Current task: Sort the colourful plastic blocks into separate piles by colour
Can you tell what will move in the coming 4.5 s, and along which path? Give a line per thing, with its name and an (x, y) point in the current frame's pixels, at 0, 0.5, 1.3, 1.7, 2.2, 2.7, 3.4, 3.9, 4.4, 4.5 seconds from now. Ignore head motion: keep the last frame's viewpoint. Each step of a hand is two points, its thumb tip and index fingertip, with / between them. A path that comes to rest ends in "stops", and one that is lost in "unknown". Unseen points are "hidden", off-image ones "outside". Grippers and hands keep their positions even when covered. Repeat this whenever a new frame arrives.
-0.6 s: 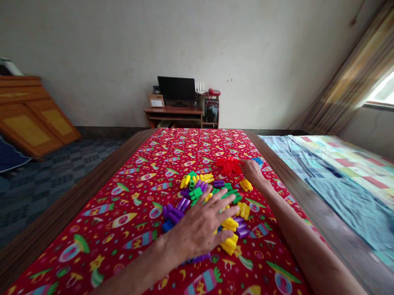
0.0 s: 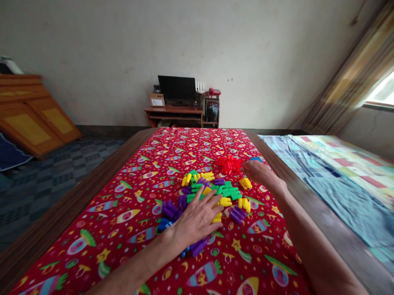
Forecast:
yellow plastic block: (245, 184) (221, 179) (253, 180) (257, 183) stops
blue plastic block: (173, 237) (173, 237) (173, 237) (173, 237) (173, 237) (226, 186) (259, 155) (273, 163) hidden hidden
blue plastic block: (165, 229) (165, 229) (165, 229) (165, 229) (165, 229) (165, 229) (165, 229) (169, 230) (165, 222) (169, 211)
left hand: (223, 225)/(226, 211) (192, 177)/(195, 171) (185, 177)/(184, 176) (182, 176)/(183, 174) (176, 177)/(182, 170) (175, 177)/(182, 169) (174, 176)/(179, 173) (157, 240)/(163, 233) (158, 228)/(157, 221) (161, 219)/(159, 209)
right hand: (244, 170)/(245, 174) (219, 190)/(216, 179) (253, 178)/(257, 185) (224, 185)/(222, 187) (207, 178)/(213, 189) (168, 260)/(157, 244) (257, 154)/(252, 154) (269, 161)/(269, 160) (272, 153)/(266, 157) (262, 147)/(256, 149)

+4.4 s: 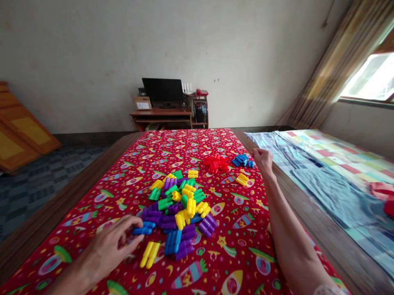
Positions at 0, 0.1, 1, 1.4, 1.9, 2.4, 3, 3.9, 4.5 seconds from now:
blue plastic block: (143, 228) (146, 216) (249, 157) hidden hidden hidden hidden hidden hidden
blue plastic block: (173, 242) (173, 242) (173, 242) (173, 242) (171, 229) (184, 174) (244, 158) hidden hidden
blue plastic block: (196, 219) (196, 219) (196, 219) (196, 219) (196, 219) (196, 219) (196, 219) (190, 201) (246, 157)
left hand: (142, 235)/(141, 228) (144, 225)/(142, 216) (169, 240)/(176, 226) (162, 223)/(168, 218) (174, 228)/(180, 221) (170, 200)/(169, 193) (188, 217)/(193, 211) (190, 203)/(188, 199) (178, 199)/(186, 193)
right hand: (255, 149)/(250, 154) (244, 144)/(240, 146) (252, 154)/(250, 154) (253, 158)/(250, 159) (237, 146)/(233, 146) (190, 174)/(189, 179) (249, 160)/(245, 155) (193, 196)/(187, 198) (247, 156)/(245, 156)

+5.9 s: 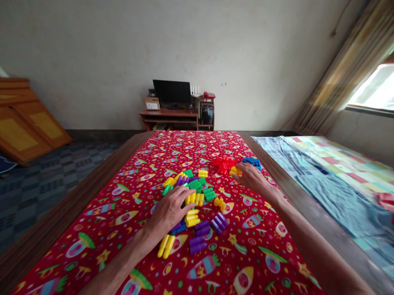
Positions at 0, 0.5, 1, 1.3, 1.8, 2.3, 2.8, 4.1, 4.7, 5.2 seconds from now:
yellow plastic block: (235, 171) (260, 179) (263, 185) hidden hidden hidden hidden hidden hidden hidden
yellow plastic block: (190, 198) (190, 197) (205, 201) (254, 185) (261, 186) hidden hidden hidden hidden hidden
yellow plastic block: (192, 218) (192, 218) (192, 218) (194, 215) (195, 220) (214, 188) (261, 181) hidden hidden hidden
yellow plastic block: hidden hidden hidden hidden (189, 196) (190, 196) (191, 197) (255, 175) hidden hidden
yellow plastic block: (199, 200) (199, 200) (199, 200) (199, 200) (199, 200) (199, 200) (199, 200) (202, 206) (211, 202) (276, 178)
left hand: (193, 201)/(195, 191) (193, 200)/(196, 193) (204, 205)/(204, 189) (201, 215)/(208, 204) (195, 220)/(204, 211) (193, 196)/(193, 193) (190, 199)/(193, 192) (202, 211)/(207, 204) (206, 198)/(205, 194) (185, 215)/(190, 204)
right hand: (234, 177)/(234, 170) (258, 183)/(259, 177) (208, 211)/(199, 199) (256, 190)/(250, 179) (259, 190)/(252, 184) (217, 190)/(212, 181) (272, 179)/(267, 179) (257, 177)/(253, 179) (207, 212)/(202, 204) (276, 174)/(277, 177)

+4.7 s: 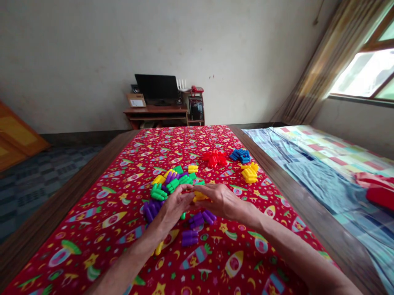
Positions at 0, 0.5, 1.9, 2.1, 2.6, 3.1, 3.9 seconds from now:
yellow plastic block: (159, 247) (159, 247) (168, 243) (176, 241) (224, 194) (248, 170) hidden
yellow plastic block: (200, 196) (263, 167) hidden hidden hidden hidden hidden
yellow plastic block: (210, 197) (210, 197) (249, 172) (248, 171) hidden hidden hidden
left hand: (194, 192)/(194, 189) (176, 211)/(181, 200) (163, 242)/(181, 222) (169, 246)/(190, 227) (194, 209)/(190, 194) (188, 207)/(196, 207) (186, 207)/(195, 208)
right hand: (196, 205)/(191, 198) (263, 163)/(265, 166) (253, 172)/(249, 170) (252, 171)/(249, 169) (190, 223)/(181, 216) (251, 163)/(246, 164) unknown

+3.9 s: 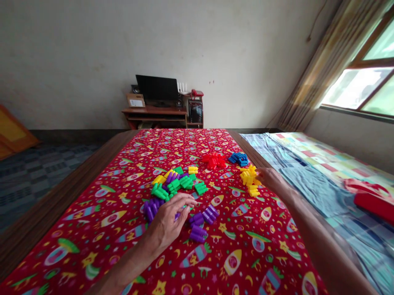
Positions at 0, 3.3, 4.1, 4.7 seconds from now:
left hand: (188, 206)/(197, 207) (164, 187)/(170, 184) (151, 189)/(156, 184) (166, 182)/(168, 173)

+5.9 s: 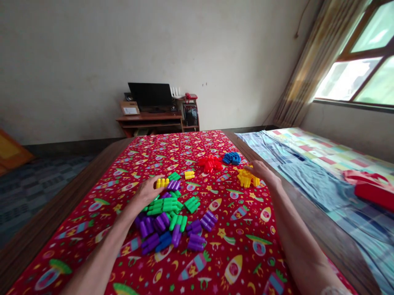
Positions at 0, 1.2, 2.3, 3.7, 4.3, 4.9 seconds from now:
yellow plastic block: (189, 175) (189, 175) (196, 185) hidden hidden hidden
yellow plastic block: (162, 183) (251, 169) hidden hidden hidden hidden
purple plastic block: (208, 220) (208, 220) (208, 220) hidden (189, 210) hidden
green plastic block: (192, 204) (192, 204) (192, 204) (192, 204) (187, 198) hidden
left hand: (164, 186)/(165, 178) (183, 181)/(186, 180) (198, 187)/(191, 173) (214, 233)/(224, 225) (183, 196)/(184, 199) (162, 194)/(170, 191)
right hand: (245, 167)/(248, 168) (255, 168)/(257, 171) (198, 193)/(187, 184) (261, 190)/(264, 194) (204, 188)/(203, 191) (171, 206)/(166, 199)

